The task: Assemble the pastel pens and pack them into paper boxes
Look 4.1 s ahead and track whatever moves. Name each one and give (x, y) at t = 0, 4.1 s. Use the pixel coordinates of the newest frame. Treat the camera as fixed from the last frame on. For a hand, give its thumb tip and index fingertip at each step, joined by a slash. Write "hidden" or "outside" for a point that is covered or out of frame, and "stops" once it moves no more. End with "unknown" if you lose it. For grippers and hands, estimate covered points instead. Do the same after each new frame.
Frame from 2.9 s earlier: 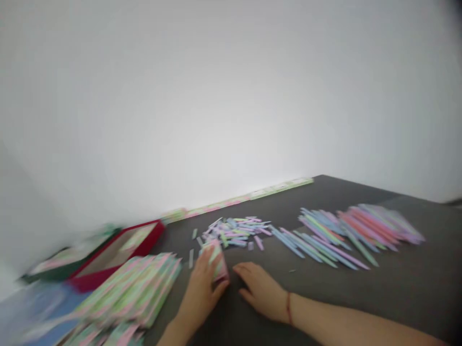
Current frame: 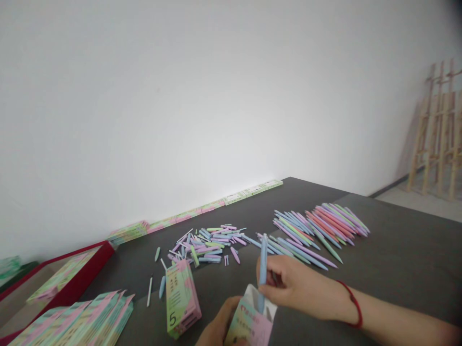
right hand: (265, 294)/(265, 294) (264, 239)/(262, 264)

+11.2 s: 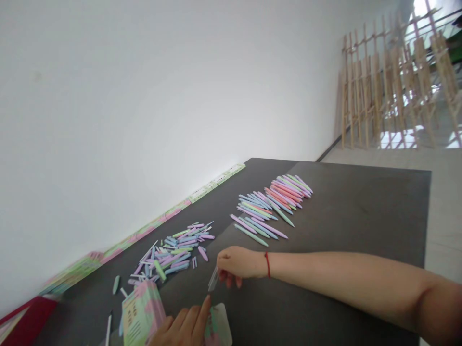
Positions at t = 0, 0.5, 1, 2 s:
clear pen cap: (213, 280) (217, 288) (218, 295) (245, 282)
right hand: (219, 267)/(221, 277) (229, 281)/(218, 278) (227, 294)/(223, 285) (250, 278)/(248, 281)

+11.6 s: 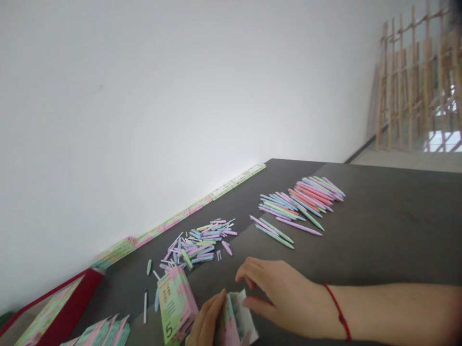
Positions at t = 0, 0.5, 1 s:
open pastel paper pen box: hidden (230, 309) (218, 308)
right hand: (246, 303)/(240, 287) (236, 286)/(233, 296) (202, 292)/(185, 284)

